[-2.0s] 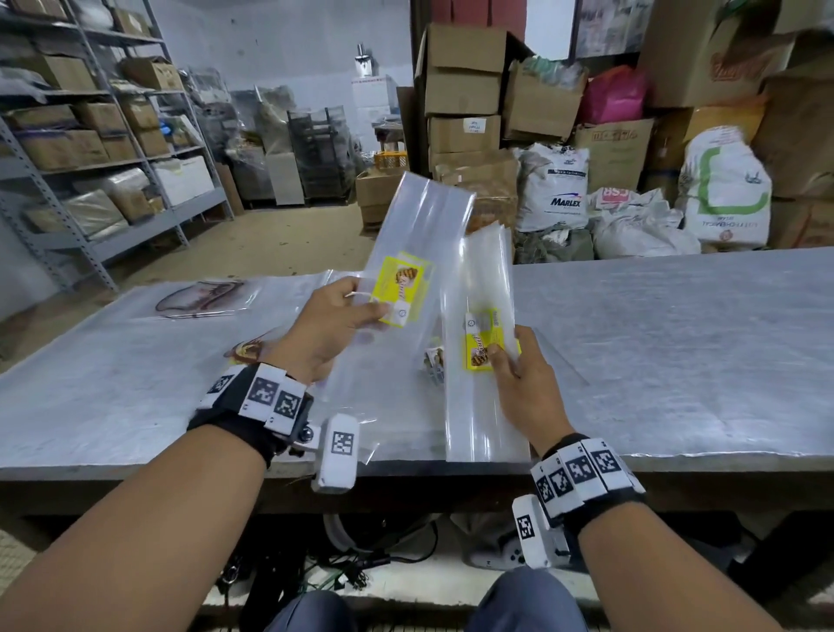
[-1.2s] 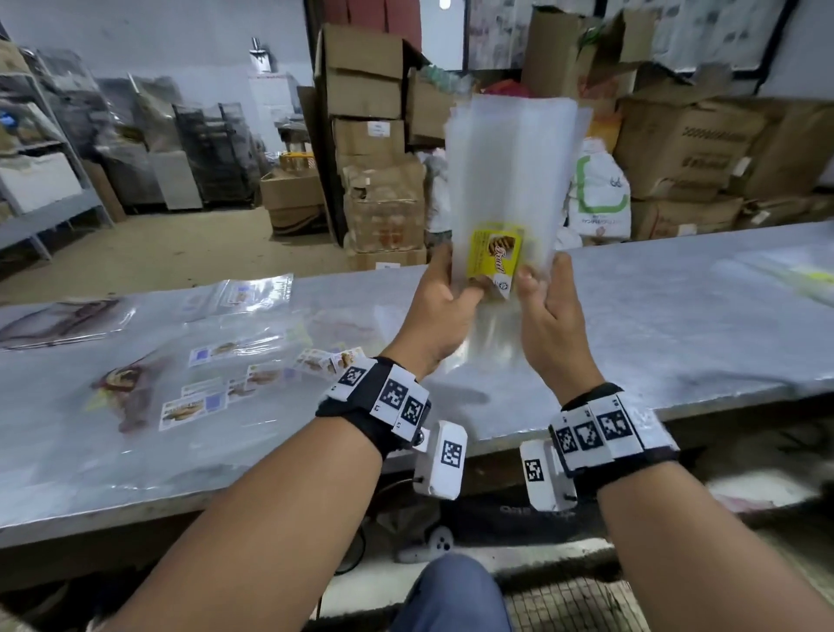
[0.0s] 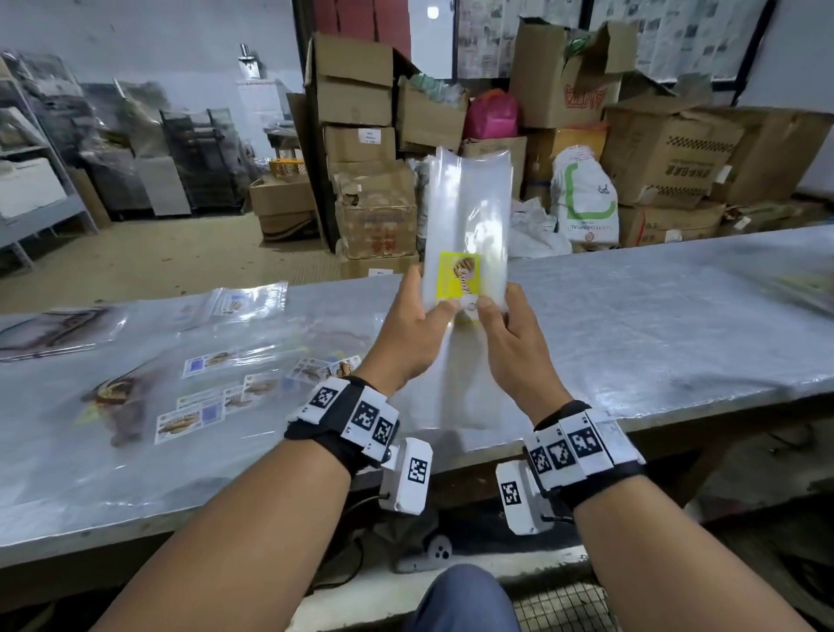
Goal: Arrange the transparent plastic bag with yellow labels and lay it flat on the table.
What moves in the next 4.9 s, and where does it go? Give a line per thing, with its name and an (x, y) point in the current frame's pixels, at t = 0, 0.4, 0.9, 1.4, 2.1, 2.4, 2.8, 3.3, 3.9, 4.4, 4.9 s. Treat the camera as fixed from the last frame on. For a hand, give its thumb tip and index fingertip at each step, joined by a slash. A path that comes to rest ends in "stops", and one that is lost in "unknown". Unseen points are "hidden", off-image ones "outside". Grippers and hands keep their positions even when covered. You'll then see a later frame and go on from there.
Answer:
stack of clear bags with yellow labels: (463, 280) (314, 341) (289, 392) (288, 392) (280, 386) (271, 384) (274, 371) (349, 280) (487, 305) (480, 302) (483, 299)
single clear bag with yellow label: hidden (407, 360) (407, 367) (415, 361) (331, 271) (289, 344) hidden hidden hidden hidden hidden
left hand: (452, 298)/(447, 283) (304, 348)/(298, 321) (281, 395)/(276, 371) (280, 396)/(274, 373) (269, 390)/(261, 368) (259, 393)/(251, 370) (256, 381)/(251, 366) (320, 308)/(318, 291) (461, 332)/(454, 314) (454, 326)/(450, 311) (454, 331)/(453, 320)
right hand: (484, 296)/(479, 307) (415, 351)/(431, 353) (416, 403)/(430, 380) (404, 387)/(431, 372) (326, 302)/(340, 297) (280, 366)/(305, 367) (282, 356)/(310, 347) (368, 285)/(377, 272) (497, 325)/(505, 315) (494, 318)/(502, 306) (493, 321)/(498, 317)

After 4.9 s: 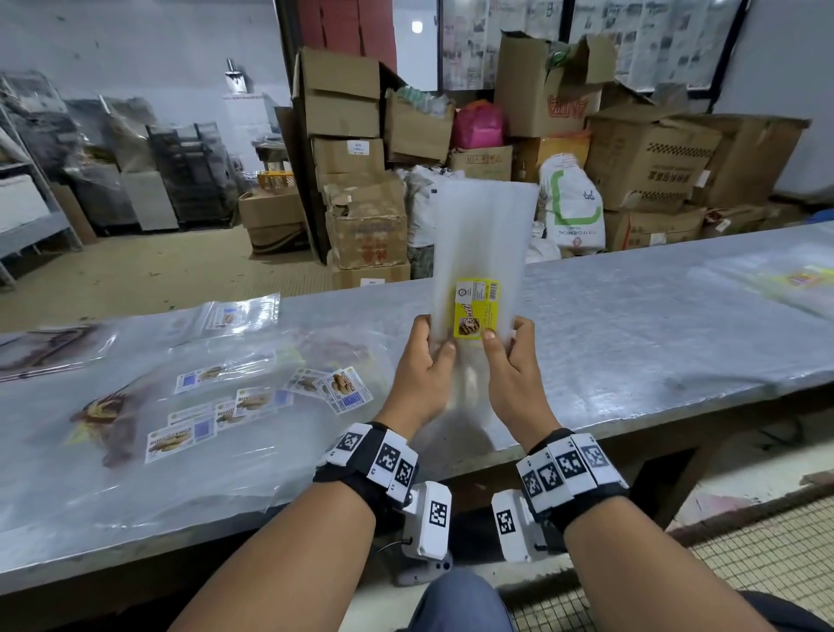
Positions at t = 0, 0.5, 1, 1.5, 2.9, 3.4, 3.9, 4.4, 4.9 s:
stack of clear bags with yellow labels: (477, 305) (422, 300) (350, 300) (282, 232) (354, 267) (358, 299) (355, 301) (352, 299) (349, 296)
left hand: (449, 338)/(448, 327) (357, 307)/(377, 302) (259, 327)/(264, 311) (139, 247)/(130, 229) (285, 268)/(282, 257) (294, 297)/(294, 286) (300, 294)/(296, 283) (291, 321)/(291, 307) (289, 317)/(287, 307)
right hand: (488, 327)/(492, 322) (514, 248)/(534, 222) (428, 250)/(420, 241) (384, 191)/(381, 184) (409, 247)/(412, 234) (409, 283)/(409, 272) (391, 287)/(399, 270) (401, 308)/(399, 296) (398, 303)/(395, 293)

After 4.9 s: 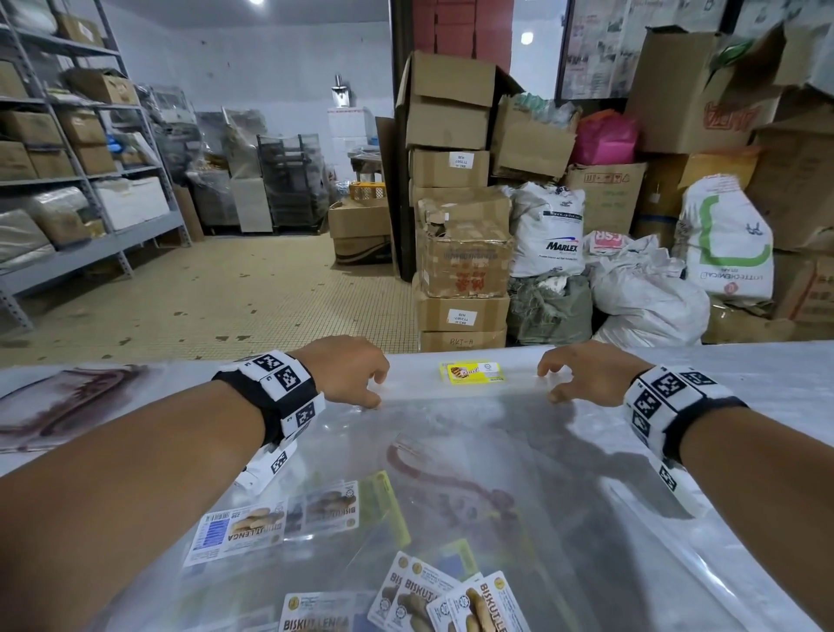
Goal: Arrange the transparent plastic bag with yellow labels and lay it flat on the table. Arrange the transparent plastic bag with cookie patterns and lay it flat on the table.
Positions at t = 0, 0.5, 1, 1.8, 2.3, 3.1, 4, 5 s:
bunch of clear bags with cookie labels: (478, 607) (478, 607) (478, 607) outside outside outside outside (392, 595)
left hand: (379, 400)/(378, 379) (356, 386)/(351, 369) outside/(295, 612) outside outside outside/(338, 609) outside/(358, 561) (319, 618)/(347, 525)
right hand: (548, 398)/(540, 377) (537, 385)/(537, 363) outside/(522, 575) outside outside/(434, 628) outside outside outside

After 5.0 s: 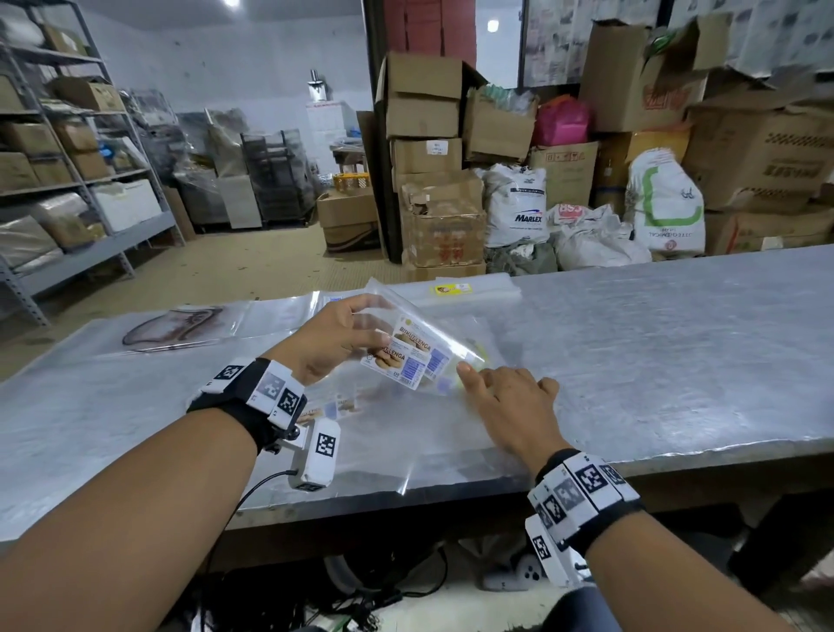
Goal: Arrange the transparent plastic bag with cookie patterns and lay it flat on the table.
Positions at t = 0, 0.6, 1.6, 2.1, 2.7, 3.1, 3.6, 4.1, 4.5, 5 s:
bunch of clear bags with cookie labels: (414, 354) (405, 347) (402, 306) (384, 346) (368, 344) (363, 342) (380, 342) (376, 346) (378, 329) (383, 340)
left hand: (386, 345)/(393, 314) (380, 322)/(379, 306) (351, 296)/(365, 283) (372, 317)/(389, 321) (308, 336)/(307, 331) (326, 342)/(325, 328) (306, 337)/(304, 333) (298, 343)/(289, 331) (293, 322)/(286, 312) (310, 333)/(304, 325)
right hand: (467, 363)/(486, 411) (453, 320)/(453, 325) (475, 291)/(497, 271) (439, 306)/(462, 273) (432, 304)/(440, 318) (415, 307)/(423, 318) (472, 307)/(483, 307) (453, 325)/(456, 322) (462, 302)/(460, 296) (472, 300)/(477, 293)

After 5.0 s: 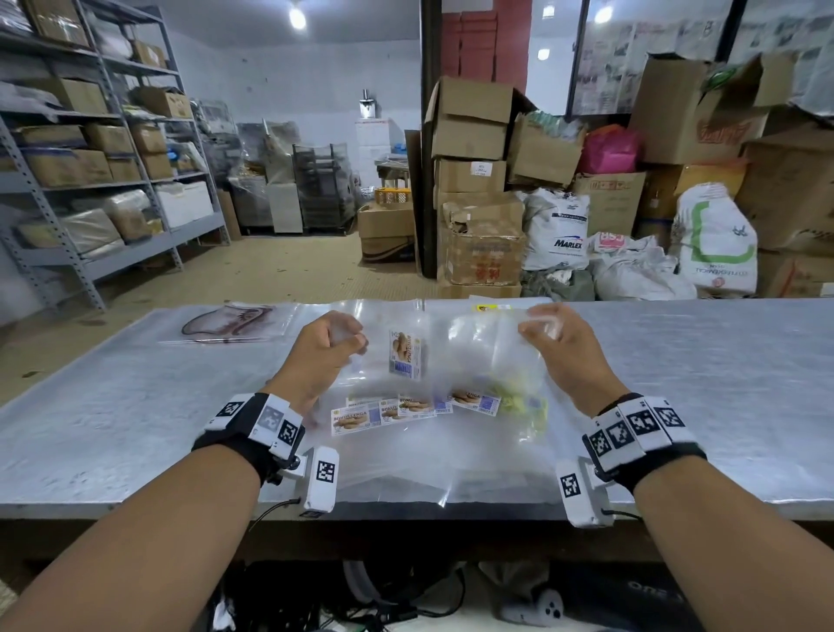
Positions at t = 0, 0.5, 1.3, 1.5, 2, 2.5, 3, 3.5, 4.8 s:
bunch of clear bags with cookie labels: (433, 353) (412, 359) (509, 342) (530, 367) (546, 376) (552, 374) (550, 376) (548, 377) (558, 373)
pair of clear bags with cookie labels: (474, 403) (474, 403) (474, 403) (474, 403) (479, 410) (492, 410) (501, 410) (521, 418) (540, 306)
left hand: (364, 340)/(360, 332) (358, 346)/(354, 337) (395, 356)/(392, 351) (403, 389)/(403, 378) (420, 425)/(428, 386) (439, 396)/(427, 376) (439, 378)/(430, 366) (499, 397)/(453, 394) (485, 295)/(470, 237)
right hand: (523, 322)/(529, 316) (426, 348)/(439, 327) (560, 349)/(555, 353) (578, 376)/(569, 378) (593, 393)/(584, 392) (597, 395)/(589, 393) stops

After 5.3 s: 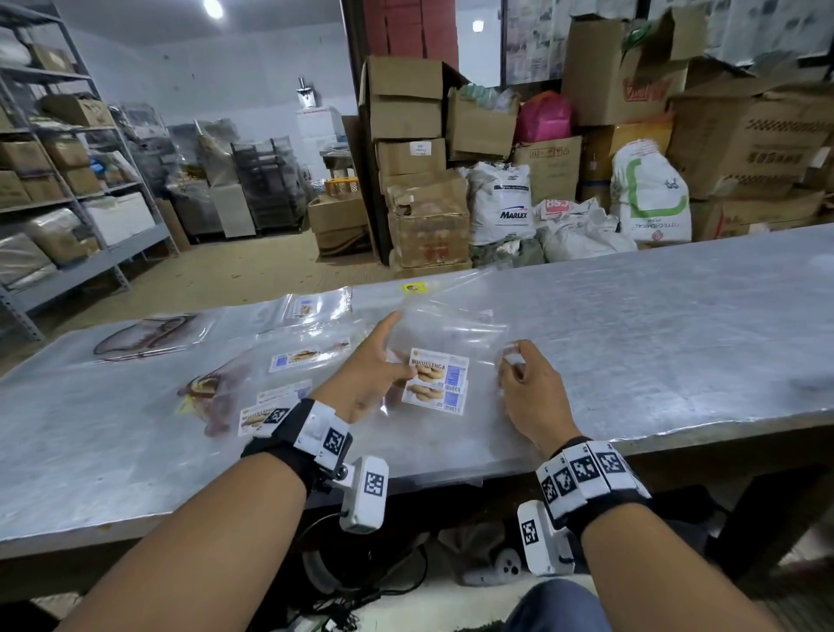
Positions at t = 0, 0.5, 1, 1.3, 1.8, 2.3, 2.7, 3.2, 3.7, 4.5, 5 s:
bunch of clear bags with cookie labels: (459, 343) (455, 344) (469, 323) (475, 324) (464, 335) (476, 322) (485, 312) (487, 323) (486, 353) (466, 369) (461, 368)
pair of clear bags with cookie labels: (437, 381) (467, 263) (446, 372) (447, 382) (462, 361) (466, 360) (478, 392) (481, 399) (488, 416) (478, 431) (478, 435)
single clear bag with cookie label: (347, 396) (347, 396) (347, 396) (347, 396) (347, 396) (347, 396) (347, 396) (347, 396) (347, 396) (335, 416) (331, 419)
left hand: (416, 372)/(404, 313) (440, 261)/(411, 181) (426, 367)/(414, 306) (429, 375)/(417, 327) (449, 346)/(423, 312) (443, 333)/(448, 342) (455, 369)/(448, 320) (459, 337)/(441, 325) (426, 367)/(419, 362) (350, 395)/(332, 361) (350, 404)/(328, 389)
right hand: (505, 361)/(499, 359) (495, 363)/(494, 356) (504, 352)/(500, 358) (514, 346)/(505, 356) (527, 306)/(507, 302) (506, 318)/(494, 307) (517, 326)/(515, 321) (529, 332)/(519, 343) (520, 344)/(517, 332) (500, 360)/(499, 348) (495, 364)/(493, 353)

